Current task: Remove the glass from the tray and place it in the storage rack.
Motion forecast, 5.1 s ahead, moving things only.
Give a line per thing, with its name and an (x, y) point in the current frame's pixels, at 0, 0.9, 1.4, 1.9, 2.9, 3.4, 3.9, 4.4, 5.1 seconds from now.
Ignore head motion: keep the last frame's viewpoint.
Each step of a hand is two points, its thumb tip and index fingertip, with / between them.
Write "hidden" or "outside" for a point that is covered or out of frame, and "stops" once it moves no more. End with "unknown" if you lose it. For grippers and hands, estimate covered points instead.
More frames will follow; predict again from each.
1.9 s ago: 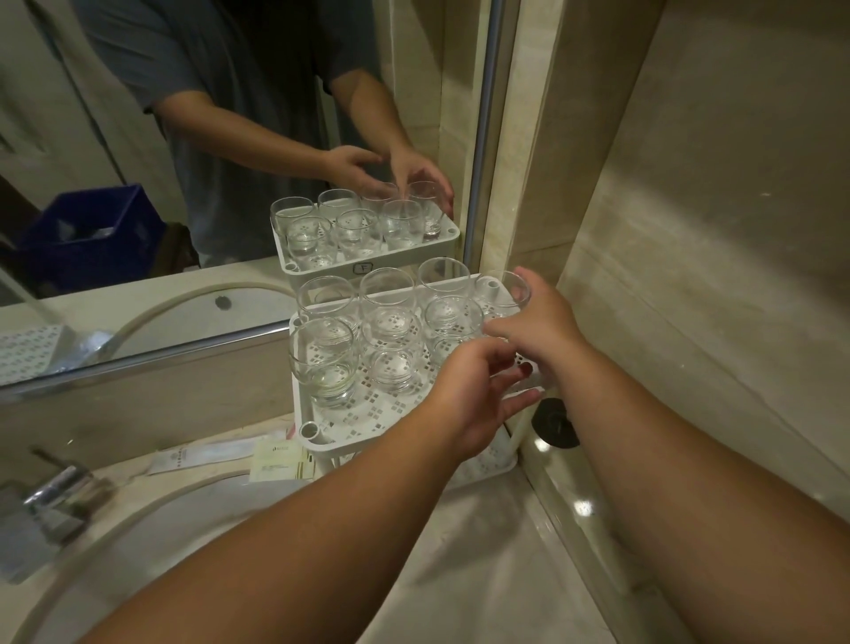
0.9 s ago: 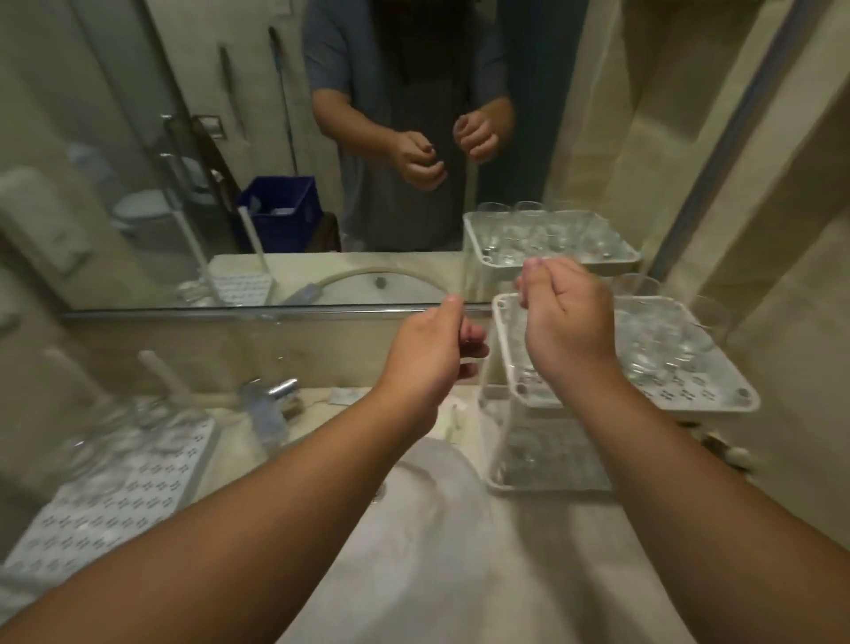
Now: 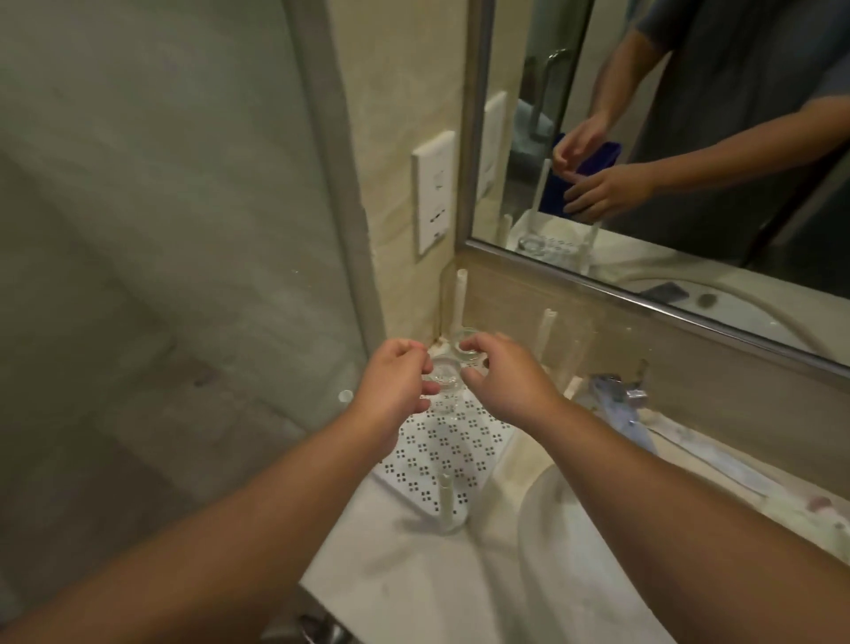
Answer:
clear drinking glass: (445, 382) (432, 393) (426, 360) (406, 343) (426, 330) (477, 356) (841, 461) outside hidden
left hand: (418, 359)/(429, 350) (411, 382)/(412, 368) (409, 389)/(417, 394) (375, 338)/(449, 384) (454, 322)/(452, 326) (513, 406)/(480, 321) (779, 543)/(820, 409) outside outside
right hand: (461, 368)/(458, 345) (432, 404)/(424, 372) (414, 374)/(411, 333) (399, 359)/(386, 308) (427, 396)/(463, 348) (490, 377)/(514, 286) (728, 488)/outside outside unknown

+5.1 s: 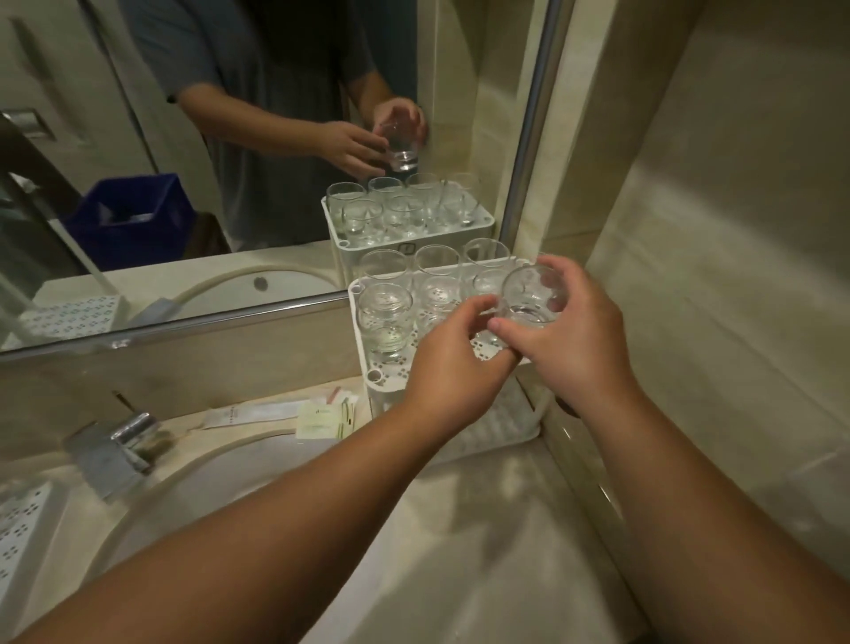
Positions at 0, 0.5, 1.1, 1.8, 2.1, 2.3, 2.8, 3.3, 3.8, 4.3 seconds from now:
clear drinking glass: (531, 299) (556, 298) (546, 307) (558, 315) stops
left hand: (519, 345)/(494, 293) (544, 337)/(520, 294) (550, 340)/(536, 323) (523, 339)/(523, 312) (435, 328)/(447, 299) (319, 347)/(327, 309) outside outside outside outside
right hand: (486, 318)/(538, 254) (523, 311)/(571, 263) (519, 321)/(559, 273) (519, 311)/(564, 255) (436, 290)/(455, 237) (321, 311)/(319, 256) outside outside outside outside

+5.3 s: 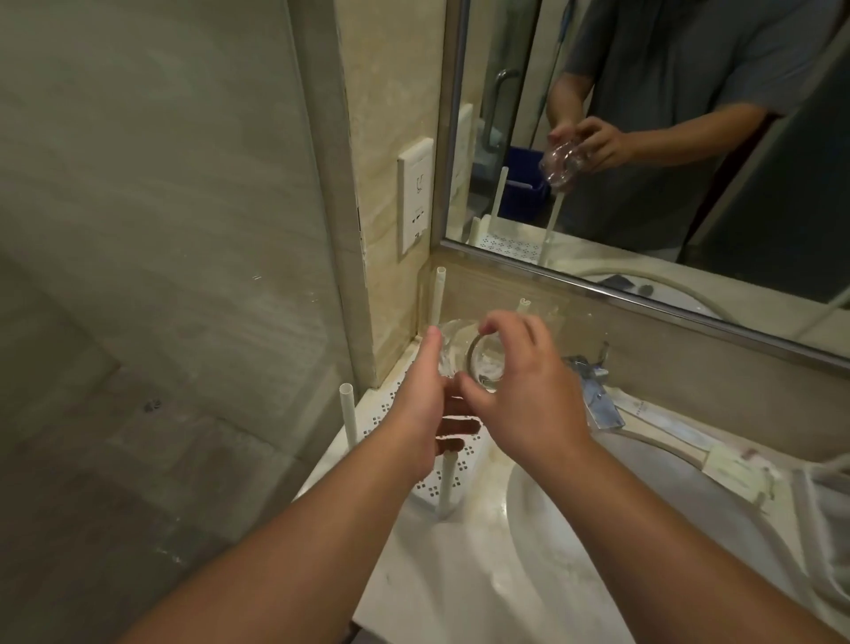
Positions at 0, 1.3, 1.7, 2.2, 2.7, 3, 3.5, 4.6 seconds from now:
clear drinking glass: (469, 353) (550, 372) (672, 449) outside outside outside outside outside
left hand: (439, 328)/(491, 397) (579, 408)/(546, 334) (711, 495)/(681, 410) outside outside outside outside outside
right hand: (457, 375)/(479, 333) (535, 417)/(588, 311) (643, 487)/(702, 401) (844, 621)/outside outside outside outside outside

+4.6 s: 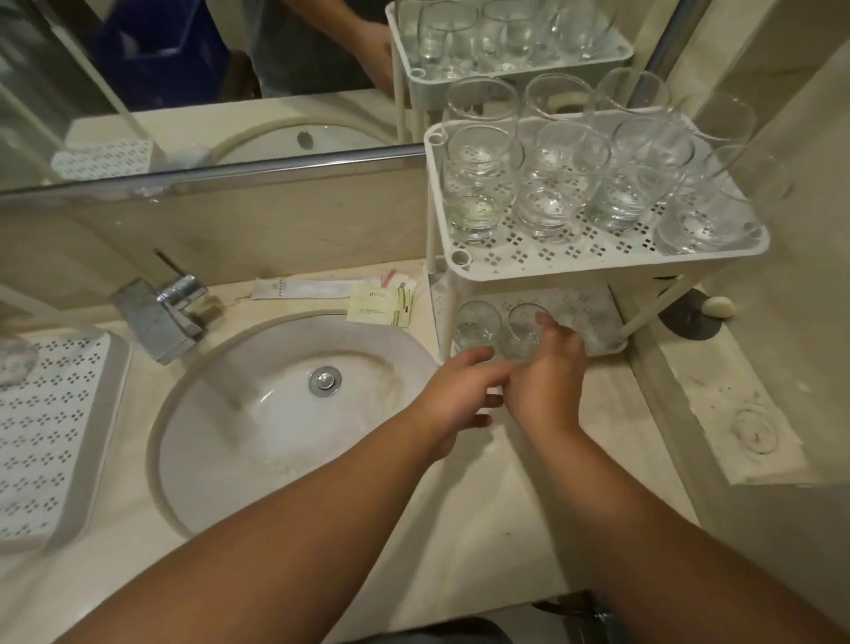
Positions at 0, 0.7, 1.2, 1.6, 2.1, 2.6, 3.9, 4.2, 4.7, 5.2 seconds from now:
clear drinking glass: (11, 361) (11, 361) (11, 361) (11, 361) outside (2, 369) outside outside outside (268, 367)
left hand: (519, 369)/(496, 351) (190, 395)/(200, 372) outside outside outside outside outside outside outside (231, 437)/(174, 346)
right hand: (510, 366)/(539, 314) (237, 411)/(238, 369) outside outside outside outside outside outside outside (217, 442)/(233, 325)

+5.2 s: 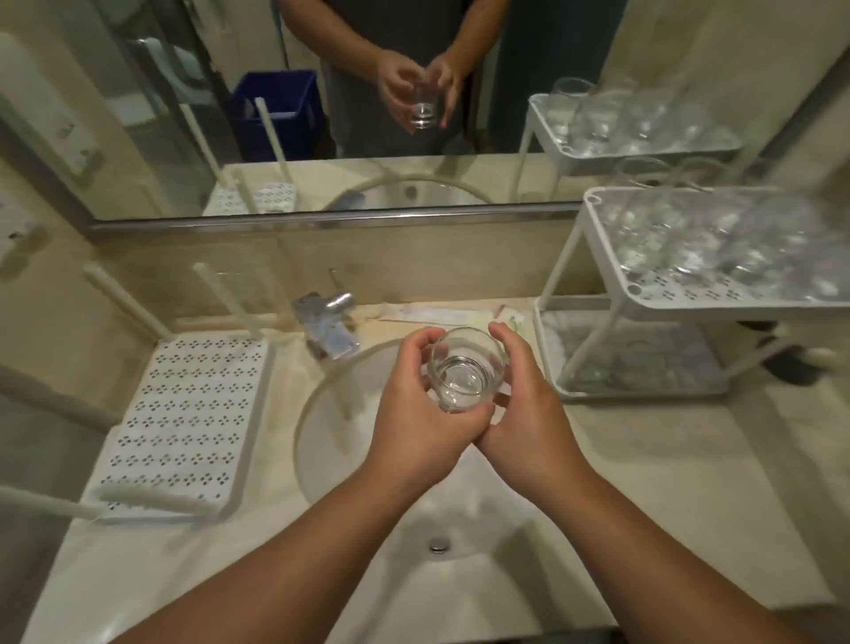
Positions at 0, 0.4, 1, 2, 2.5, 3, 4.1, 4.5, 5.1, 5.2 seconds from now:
clear drinking glass: (466, 368) (651, 391) (735, 376) (691, 361) (684, 366) (705, 366) stops
left hand: (492, 408)/(454, 334) (673, 434)/(641, 360) (755, 402)/(717, 343) (682, 372)/(667, 344) (671, 373)/(657, 346) (677, 379)/(655, 347) (627, 401)/(610, 364) (604, 383)/(569, 340) (704, 272)/(675, 216) (752, 263)/(735, 199)
right hand: (457, 417)/(487, 325) (619, 433)/(660, 358) (696, 407)/(745, 357) (666, 380)/(701, 346) (660, 383)/(690, 349) (670, 384)/(725, 342) (650, 431)/(680, 382) (627, 390)/(636, 340) (759, 288)/(782, 259) (803, 271)/(839, 235)

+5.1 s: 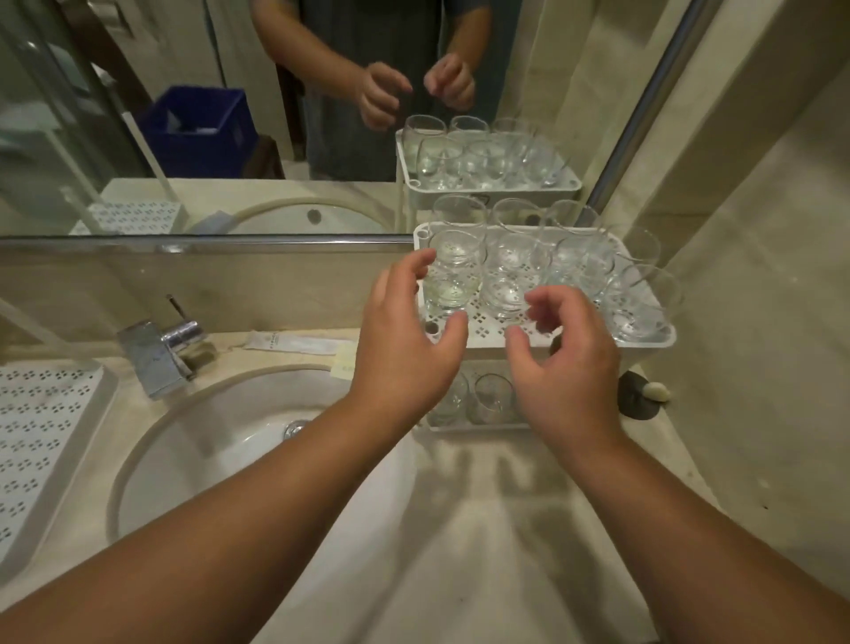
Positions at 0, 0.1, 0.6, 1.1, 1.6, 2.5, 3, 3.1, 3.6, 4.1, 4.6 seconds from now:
clear drinking glass: (640, 303) (640, 303) (638, 295) (640, 295) (657, 314) (507, 414) (509, 377) (511, 371) (488, 359) (462, 350) (451, 350)
left hand: (463, 311)/(434, 254) (493, 304)/(472, 241) (581, 318)/(577, 259) (580, 321)/(574, 266) (578, 346)/(579, 280) (476, 445)/(479, 412) (484, 410)/(473, 374) (487, 406)/(473, 370) (466, 412)/(456, 376) (440, 445)/(447, 404) (424, 469)/(445, 408)
right hand: (514, 328)/(526, 300) (555, 312)/(577, 278) (597, 307)/(677, 256) (608, 304)/(685, 256) (610, 322)/(716, 268) (476, 426)/(527, 383) (472, 378)/(522, 359) (472, 372)/(522, 357) (467, 344)/(507, 345) (442, 351)/(466, 343) (430, 353)/(458, 338)

